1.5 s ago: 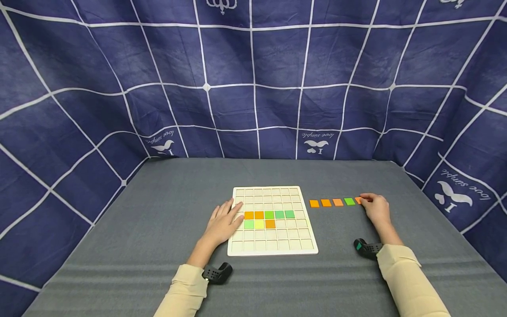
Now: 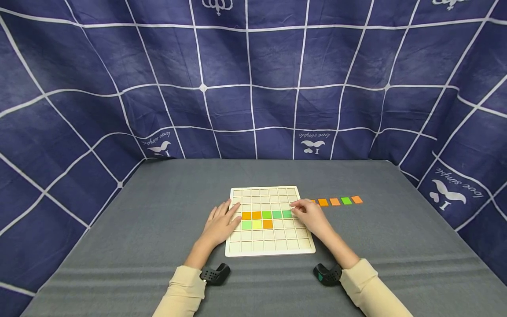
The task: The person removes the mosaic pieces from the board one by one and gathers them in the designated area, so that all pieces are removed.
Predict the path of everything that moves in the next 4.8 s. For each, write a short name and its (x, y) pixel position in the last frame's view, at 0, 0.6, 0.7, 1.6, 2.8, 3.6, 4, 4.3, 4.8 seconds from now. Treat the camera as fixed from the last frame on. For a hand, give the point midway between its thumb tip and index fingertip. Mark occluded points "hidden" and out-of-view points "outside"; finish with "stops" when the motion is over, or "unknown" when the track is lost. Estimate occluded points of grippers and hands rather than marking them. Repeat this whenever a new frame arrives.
mint-green square mosaic tile: (287, 214) (286, 214) (286, 214) (288, 213) (314, 213) stops
right hand: (290, 210) (284, 212) (284, 213) (285, 215) (312, 212) (313, 211) (309, 206) (298, 208) (282, 215)

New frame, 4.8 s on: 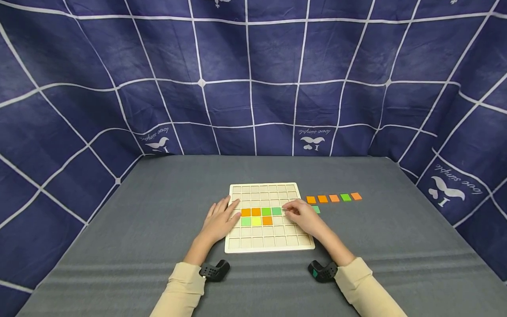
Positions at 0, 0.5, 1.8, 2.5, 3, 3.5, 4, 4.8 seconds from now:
mint-green square mosaic tile: (276, 211) (276, 212) (278, 211) (300, 208) (317, 209) (317, 209) (318, 209) (326, 208)
right hand: (282, 212) (275, 213) (276, 211) (299, 206) (316, 206) (316, 206) (318, 205) (325, 206)

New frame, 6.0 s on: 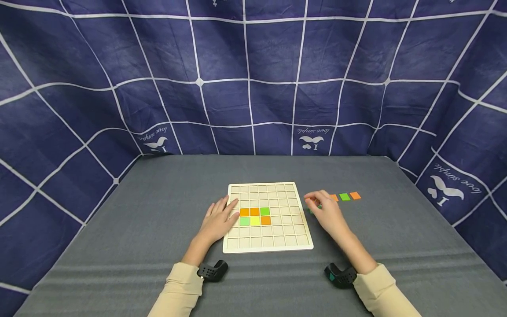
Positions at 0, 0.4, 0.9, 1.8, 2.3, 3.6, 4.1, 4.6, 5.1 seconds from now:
lime-green square mosaic tile: (265, 211) (265, 211) (264, 212) (265, 211) (266, 210) (336, 204) stops
right hand: (304, 201) (267, 209) (262, 211) (262, 212) (264, 210) (336, 201) (338, 205) (326, 193) (297, 197)

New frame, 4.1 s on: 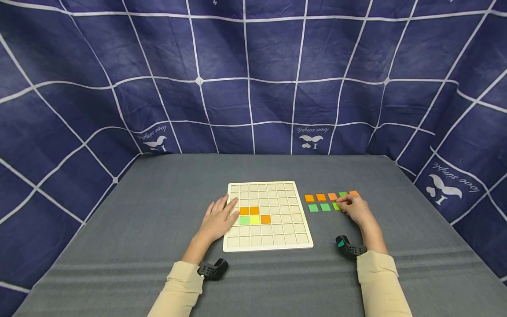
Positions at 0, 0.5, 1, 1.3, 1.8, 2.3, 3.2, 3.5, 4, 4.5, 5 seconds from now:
orange square mosaic tile: (254, 210) (254, 210) (254, 210) (254, 210) (254, 210) (253, 210) (255, 210) (261, 210) (282, 214) (312, 211) (343, 203)
right hand: (338, 204) (325, 192) (296, 195) (279, 203) (253, 210) (248, 211) (250, 214) (256, 213) (276, 216) (308, 209) (341, 200)

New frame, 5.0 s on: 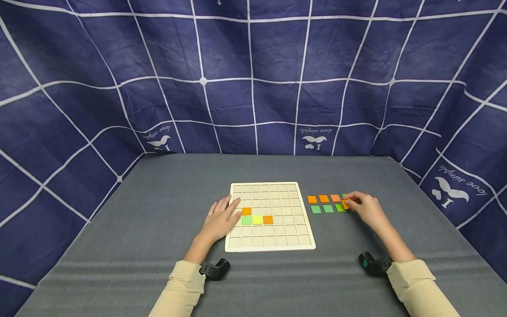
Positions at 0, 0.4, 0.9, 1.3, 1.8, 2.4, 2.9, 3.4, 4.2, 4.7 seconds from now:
right hand: (345, 201) (353, 204) (351, 205) (352, 206) (352, 201) (317, 210) (285, 225) (267, 224) (260, 219) (255, 215)

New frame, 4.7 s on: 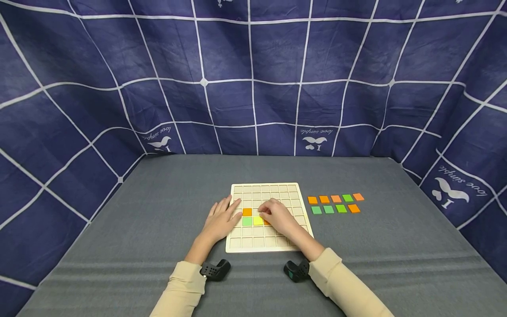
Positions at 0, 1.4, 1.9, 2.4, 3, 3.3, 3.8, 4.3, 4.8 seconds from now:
orange square mosaic tile: (247, 212) (247, 212) (247, 210) (250, 208) (278, 204) (302, 205) (348, 201) (366, 204) (365, 206)
right hand: (255, 215) (242, 213) (241, 214) (243, 209) (272, 204) (298, 203) (346, 197) (369, 201) (369, 204)

